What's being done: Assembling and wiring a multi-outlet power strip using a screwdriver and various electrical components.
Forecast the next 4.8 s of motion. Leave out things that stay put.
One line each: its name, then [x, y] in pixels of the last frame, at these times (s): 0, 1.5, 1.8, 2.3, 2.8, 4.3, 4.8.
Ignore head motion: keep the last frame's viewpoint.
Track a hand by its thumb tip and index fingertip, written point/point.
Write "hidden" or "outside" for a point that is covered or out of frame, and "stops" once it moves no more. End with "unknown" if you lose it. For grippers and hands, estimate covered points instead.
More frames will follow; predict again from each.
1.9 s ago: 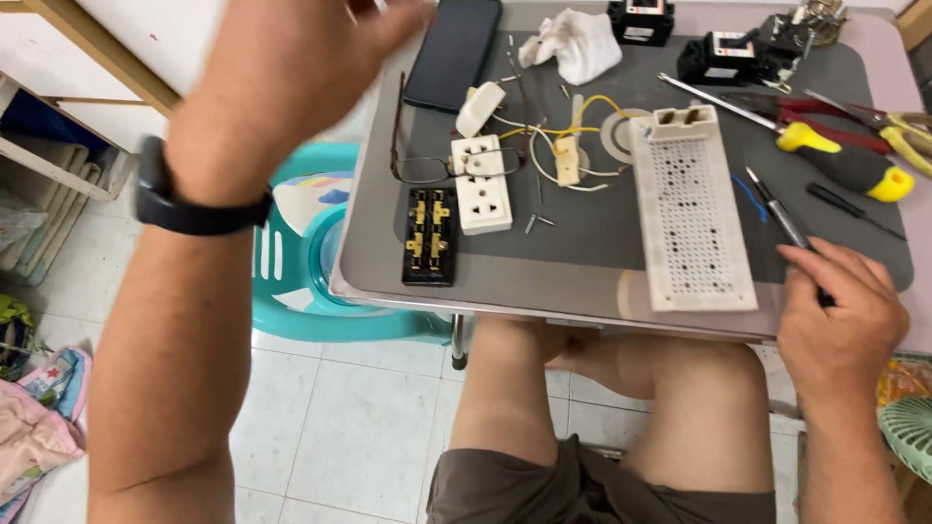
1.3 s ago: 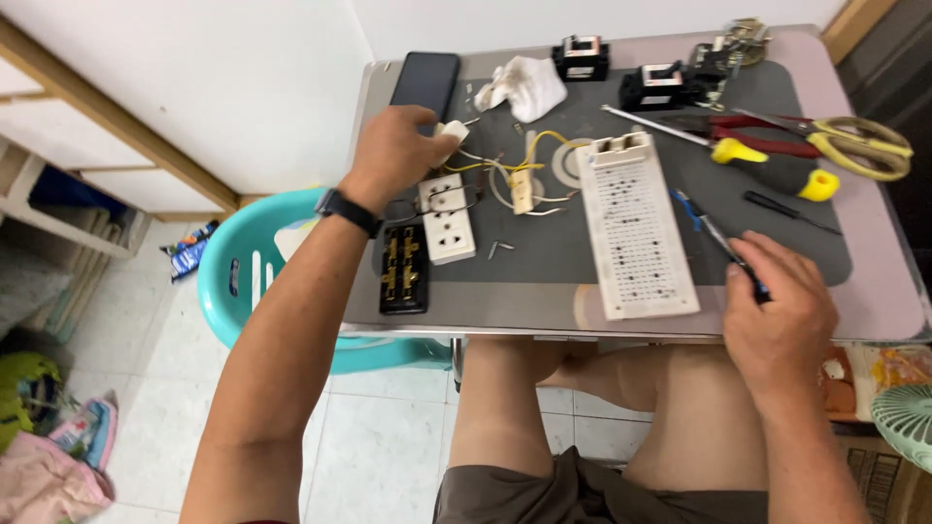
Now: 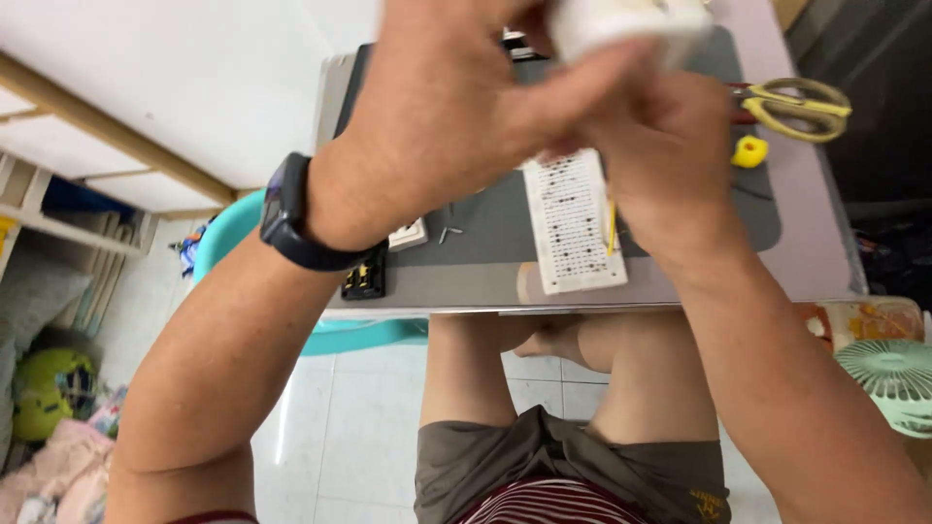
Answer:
white rocker switch with wires: [629, 26] [600, 125] [514, 143] [467, 131] [319, 81] [506, 203] [535, 163]
left hand: [633, 46]/[542, 55] [540, 159]/[526, 91] [525, 157]/[512, 122] [466, 139]/[448, 106] [283, 73]/[301, 75] [504, 244]/[482, 154] [532, 194]/[519, 128]
right hand: [559, 76]/[557, 131] [602, 176]/[605, 189] [554, 187]/[552, 192] [521, 182]/[521, 168] [755, 171]/[780, 156] [554, 228]/[545, 221] [626, 233]/[613, 240]

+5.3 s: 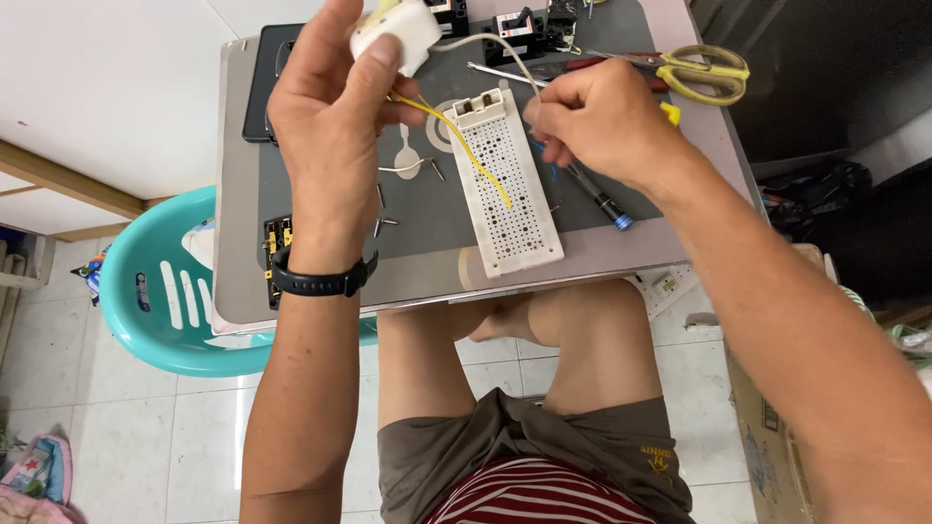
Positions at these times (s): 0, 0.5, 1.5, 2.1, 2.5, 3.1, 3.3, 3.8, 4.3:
white rocker switch with wires: [396, 35] [385, 62] [388, 71] [401, 68] [452, 63] [483, 72] [497, 80] [493, 82] [489, 83]
left hand: [385, 50]/outside [383, 86]/[355, 37] [386, 91]/[356, 43] [407, 99]/[385, 34] [455, 91]/[450, 34] [477, 96]/[483, 42] [494, 106]/[498, 48] [488, 108]/[491, 46] [485, 113]/[486, 49]
right hand: [536, 113]/[537, 141] [495, 114]/[501, 132] [494, 109]/[502, 131] [488, 123]/[489, 128] [508, 140]/[529, 150] [490, 127]/[486, 143] [495, 122]/[486, 134] [486, 115]/[495, 129] [483, 107]/[491, 127]

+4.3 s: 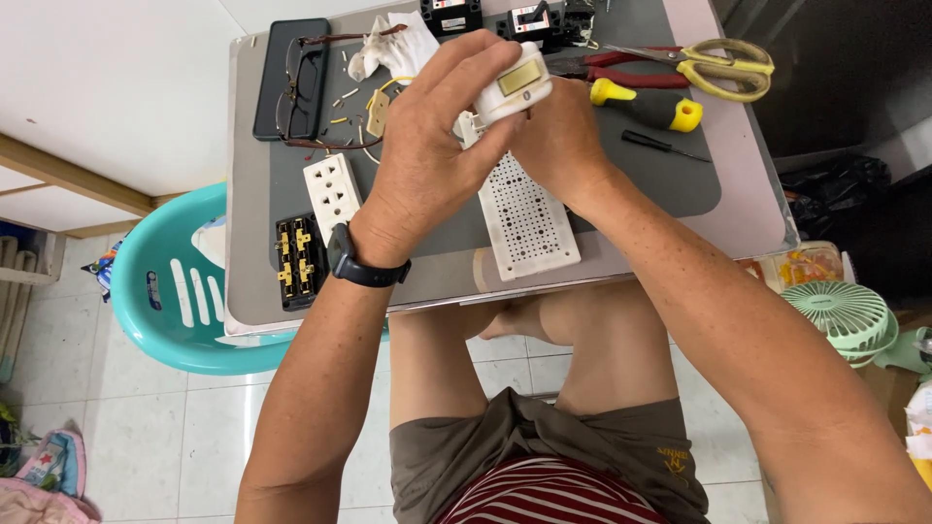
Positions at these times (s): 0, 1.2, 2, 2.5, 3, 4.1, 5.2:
white rocker switch with wires: [513, 82] [478, 110] [454, 113] [480, 62] [513, 32] [532, 118] [522, 186]
white perforated mounting board: [521, 196] [517, 185] [533, 161] [561, 140] [603, 130] [560, 166] [534, 232]
left hand: [510, 113]/[515, 47] [480, 138]/[459, 69] [466, 139]/[449, 63] [506, 60]/[468, 62] outside/[518, 25] [540, 140]/[522, 86] [517, 211]/[497, 158]
right hand: [502, 106]/[511, 126] [472, 265]/[526, 163] [535, 237]/[532, 169] [563, 218]/[573, 152] [590, 214]/[610, 150] [554, 248]/[551, 200] [545, 225]/[561, 186]

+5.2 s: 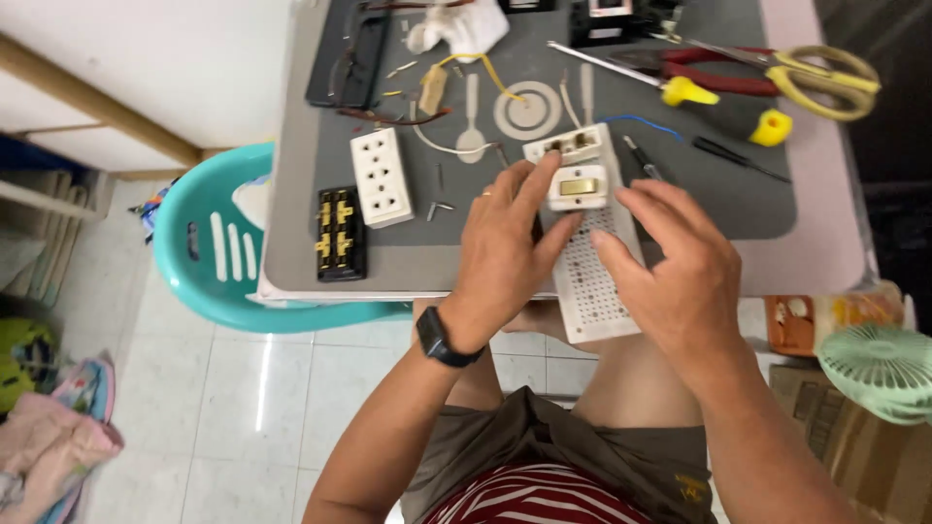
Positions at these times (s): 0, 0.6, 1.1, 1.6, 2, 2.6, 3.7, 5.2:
small metal screw: hidden hidden [556, 202] [555, 201] [553, 207] [543, 159] hidden [532, 190]
left hand: [569, 214]/[557, 155] [445, 157]/[457, 144] [548, 202]/[563, 142] [557, 203]/[544, 129] [558, 210]/[545, 141] [541, 165]/[543, 144] [489, 137]/[510, 117] [523, 175]/[533, 197]
right hand: [597, 232]/[622, 193] [621, 241]/[641, 213] [629, 227]/[642, 203] [642, 232]/[644, 214] [647, 236]/[646, 217] [602, 225]/[630, 171] [613, 196]/[611, 155] [595, 212]/[586, 156]

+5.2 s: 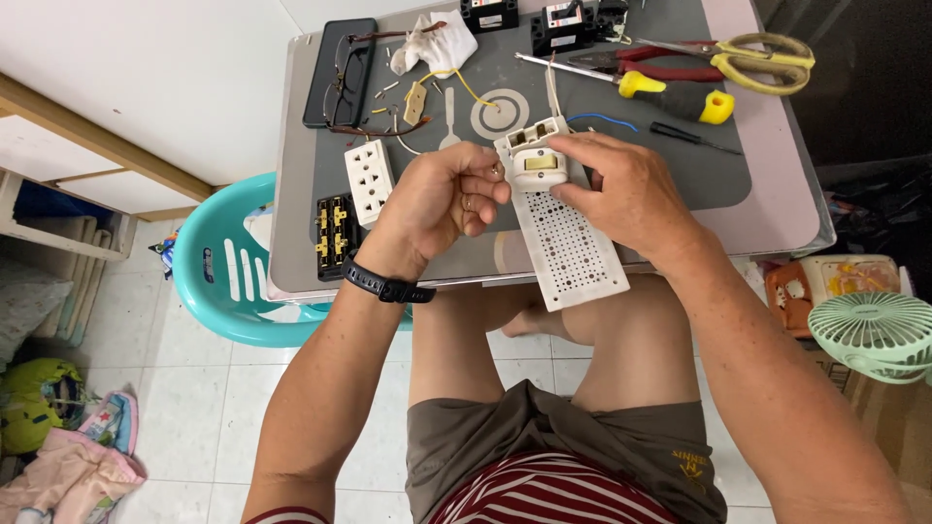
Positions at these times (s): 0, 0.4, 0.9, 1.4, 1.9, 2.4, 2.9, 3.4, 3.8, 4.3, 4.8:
white rocker switch with wires: [539, 167] [538, 169] [539, 166] [550, 161] [557, 163] [564, 162] [546, 164] [526, 166] stops
small metal screw: [498, 170] [495, 163] hidden hidden hidden hidden [484, 198] [489, 213] [492, 208] [498, 210] [519, 147]
left hand: [489, 158]/[500, 176] [488, 159]/[497, 173] [505, 168]/[511, 178] [515, 164]/[522, 171] [512, 163]/[530, 168] [546, 162]/[554, 175] [488, 208]/[475, 184] [487, 221]/[480, 203] [497, 218]/[488, 202] [506, 218]/[499, 202] [517, 154]/[518, 148]
right hand: [560, 189]/[544, 138] [561, 189]/[544, 140] [558, 186]/[546, 139] [558, 180]/[550, 139] [563, 180]/[554, 145] [560, 167]/[562, 160] [473, 185]/[472, 184] [480, 195]/[476, 192] [488, 200]/[484, 202] [493, 201]/[494, 198] [576, 188]/[577, 143]

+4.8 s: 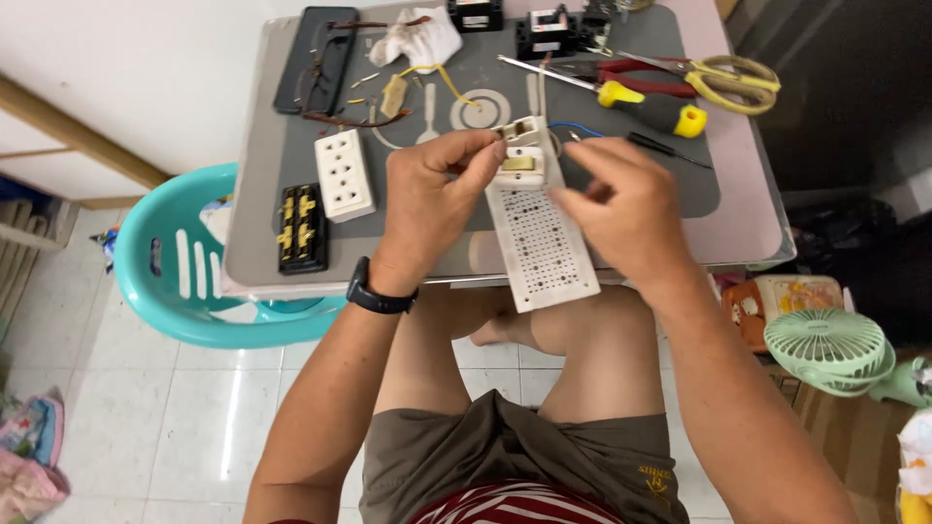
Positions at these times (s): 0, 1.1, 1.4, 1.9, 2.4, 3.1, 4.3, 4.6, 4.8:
white rocker switch with wires: [520, 166] [527, 160] [534, 164] stops
left hand: [501, 149]/[502, 142] [518, 183]/[532, 132] [522, 185]/[537, 147] [528, 180]/[542, 131] [529, 175]/[537, 133] [522, 170]/[538, 130] [515, 181]/[532, 143] [518, 178]/[511, 162] [519, 181]/[546, 137]
right hand: [557, 189]/[561, 142] [541, 203]/[552, 142] [541, 280]/[580, 215] [569, 287]/[570, 241] [580, 279]/[581, 235] [586, 276]/[585, 232] [597, 272]/[591, 230] [601, 267]/[593, 225] [604, 267]/[595, 225]

